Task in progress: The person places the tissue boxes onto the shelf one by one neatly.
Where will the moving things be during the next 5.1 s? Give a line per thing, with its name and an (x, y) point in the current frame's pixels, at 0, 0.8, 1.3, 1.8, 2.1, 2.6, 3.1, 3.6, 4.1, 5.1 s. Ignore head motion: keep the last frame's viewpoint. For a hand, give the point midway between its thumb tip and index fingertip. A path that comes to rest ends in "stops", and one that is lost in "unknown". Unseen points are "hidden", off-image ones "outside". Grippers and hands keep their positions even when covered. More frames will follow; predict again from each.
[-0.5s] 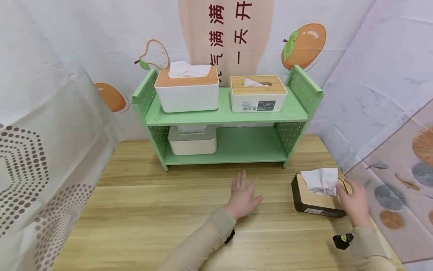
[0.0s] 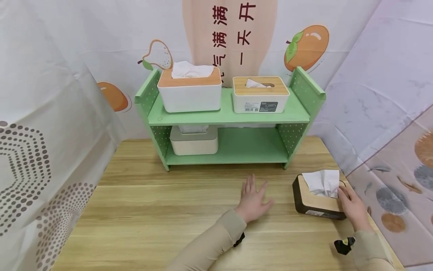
black tissue box with wooden lid: (322, 196) (300, 195) (286, 194) (284, 193) (281, 193) (279, 187) (265, 171) (256, 165) (256, 159) (255, 154)
left hand: (271, 192) (281, 198) (276, 198) (272, 198) (270, 199) (265, 193) (251, 178) (243, 172) (241, 165) (236, 164)
right hand: (343, 188) (321, 190) (305, 191) (297, 201) (296, 200) (291, 193) (278, 177) (268, 170) (267, 164) (273, 164)

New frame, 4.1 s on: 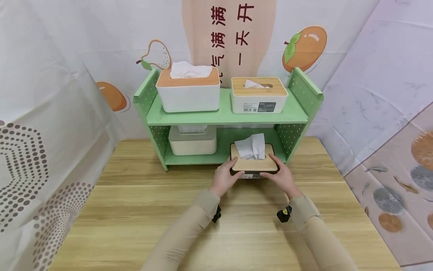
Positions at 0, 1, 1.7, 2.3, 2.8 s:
black tissue box with wooden lid: (254, 159) (253, 155) (253, 155) (253, 149) (252, 141)
left hand: (240, 165) (234, 164) (242, 185) (243, 176) unknown
right hand: (265, 165) (271, 164) (260, 183) (256, 176) (254, 167)

